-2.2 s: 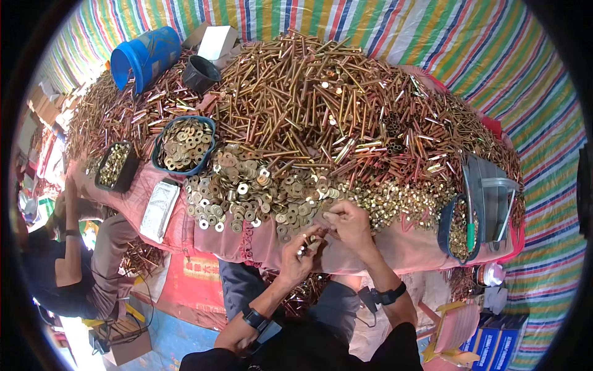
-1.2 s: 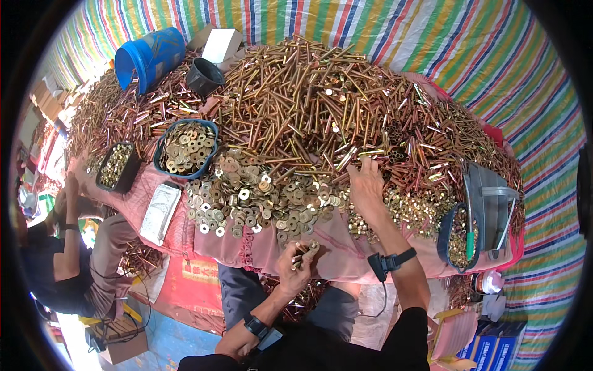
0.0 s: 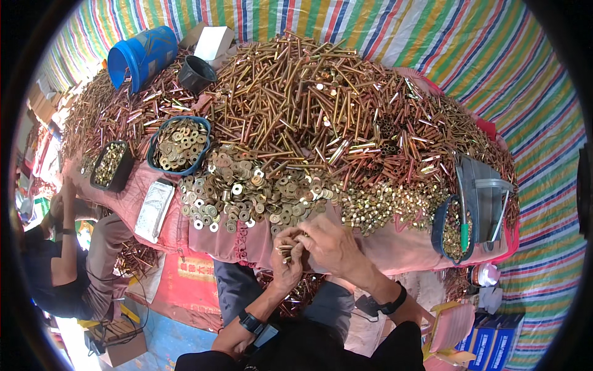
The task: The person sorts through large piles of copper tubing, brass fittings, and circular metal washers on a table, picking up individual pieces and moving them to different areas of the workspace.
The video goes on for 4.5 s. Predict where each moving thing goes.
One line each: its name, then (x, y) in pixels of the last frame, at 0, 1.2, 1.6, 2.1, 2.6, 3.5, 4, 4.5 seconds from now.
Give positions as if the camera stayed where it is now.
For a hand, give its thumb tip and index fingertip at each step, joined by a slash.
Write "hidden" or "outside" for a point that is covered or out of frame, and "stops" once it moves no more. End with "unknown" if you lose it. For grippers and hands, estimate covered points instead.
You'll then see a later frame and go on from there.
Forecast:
bunch of brass bolts: (286, 252) (296, 243) (294, 246) (293, 246) (294, 247) (299, 249) (304, 248) (300, 257)
flat metal washer: hidden hidden hidden hidden hidden hidden (316, 222) (307, 240)
left hand: (300, 244)/(297, 240) (308, 239)/(304, 235) (311, 240)/(307, 235) (307, 242)/(305, 237) (307, 243)/(306, 239) (306, 246)/(303, 218) (308, 245)/(311, 219) (308, 250)/(311, 233)
right hand: (303, 240)/(300, 223) (328, 215)/(327, 207) (315, 234)/(311, 225) (305, 241)/(314, 230) (302, 243)/(314, 232) (332, 190)/(336, 191) (324, 221)/(322, 228) (311, 238)/(313, 245)

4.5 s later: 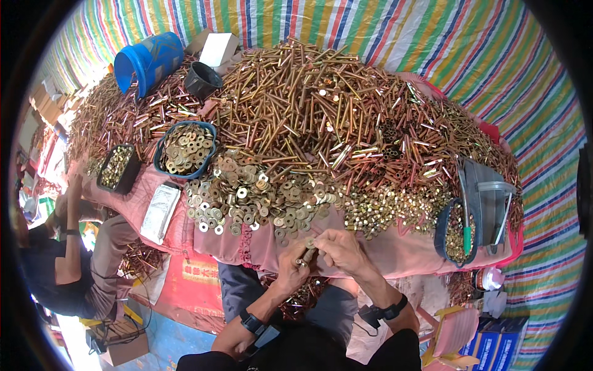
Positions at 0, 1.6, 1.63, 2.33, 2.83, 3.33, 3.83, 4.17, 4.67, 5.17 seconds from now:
right hand: (314, 241)/(316, 248) (317, 230)/(326, 212) (315, 233)/(324, 216) (343, 190)/(343, 185) (339, 186)/(343, 185) (315, 243)/(310, 234) (310, 245)/(310, 238) (306, 248)/(312, 238) stops

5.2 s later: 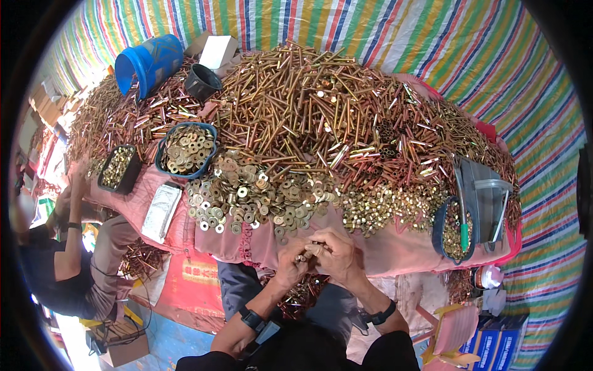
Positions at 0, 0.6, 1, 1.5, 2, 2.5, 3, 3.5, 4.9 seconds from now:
bunch of brass bolts: (301, 257) (296, 246) (305, 245) (300, 253) stops
copper-colored sleeve tube: hidden hidden hidden hidden hidden (323, 210) (308, 237) hidden hidden
left hand: (315, 254)/(316, 244) (306, 241)/(303, 228) (314, 237)/(316, 222) (307, 243)/(313, 236) (308, 246)/(311, 231) (306, 246)/(311, 231) (310, 247)/(309, 228) stops
right hand: (307, 245)/(313, 238) (323, 212)/(330, 211) (319, 227)/(317, 232) (311, 232)/(310, 233) (338, 183)/(346, 178) (317, 217)/(330, 186) (311, 236)/(311, 217) (342, 193)/(340, 188) (329, 196)/(330, 191)

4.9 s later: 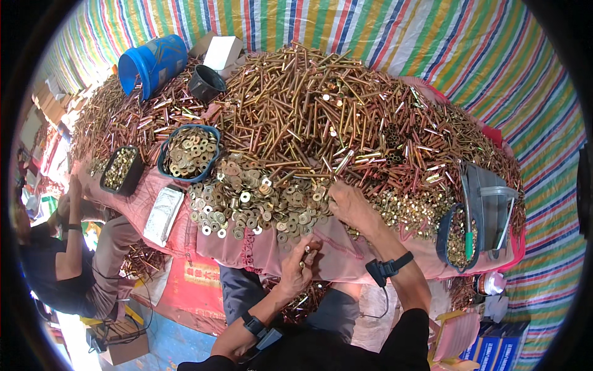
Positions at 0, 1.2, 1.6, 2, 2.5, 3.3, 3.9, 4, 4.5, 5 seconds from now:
bunch of brass bolts: (304, 258) (307, 260) (307, 261) (305, 261) (305, 261) (301, 252) (302, 254) (298, 252) (298, 247) (301, 248)
left hand: (311, 252)/(310, 234) (306, 259)/(312, 235) (308, 259)/(317, 243) (312, 258)/(316, 247) (308, 261)/(317, 247) (315, 247)/(313, 229) (313, 253)/(313, 234) (311, 249)/(310, 233) (309, 245)/(313, 246) (311, 247)/(315, 245)
right hand: (333, 201)/(334, 196) (317, 251)/(313, 239) (313, 252)/(315, 246) (309, 255)/(314, 243) (305, 258)/(317, 249) (338, 204)/(343, 206) (334, 186)/(335, 181) (334, 206)/(336, 200) (352, 179)/(357, 177) (358, 181)/(345, 172)

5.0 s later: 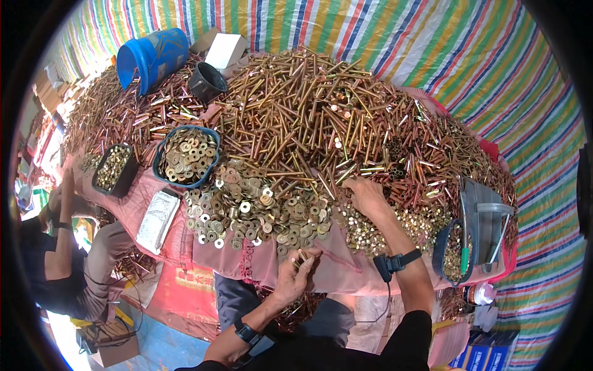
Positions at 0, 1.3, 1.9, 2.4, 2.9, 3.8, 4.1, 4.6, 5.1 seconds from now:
bunch of brass bolts: (300, 260) (299, 246) (300, 265) (302, 255) (299, 265) (300, 265) (301, 265) (309, 274) (304, 270)
left hand: (311, 259)/(315, 257) (304, 251)/(310, 242) (315, 264)/(312, 260) (313, 256)/(313, 247) (316, 262)/(314, 262) (318, 264)/(318, 254) (321, 265)/(319, 256) (318, 269)/(320, 260) (317, 263)/(316, 258)
right hand: (358, 193)/(346, 184) (321, 261)/(311, 258) (346, 194)/(356, 197) (320, 261)/(319, 260) (352, 191)/(350, 187) (319, 260)/(315, 250) (339, 200)/(338, 199) (338, 188)/(335, 184) (342, 198)/(344, 196)

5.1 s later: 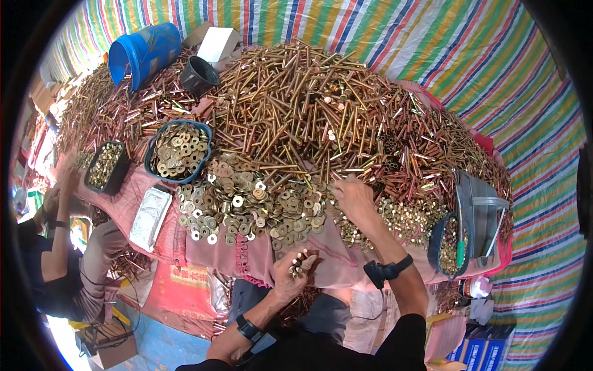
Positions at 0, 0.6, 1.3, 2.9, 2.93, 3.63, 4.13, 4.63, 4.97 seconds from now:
right hand: (336, 191)/(338, 189) (333, 189)/(339, 193) (317, 250)/(318, 259) (320, 258)/(322, 246) (319, 258)/(320, 246) (334, 201)/(341, 199) (331, 235)/(327, 228) (327, 255)/(325, 241) (325, 258)/(325, 247)

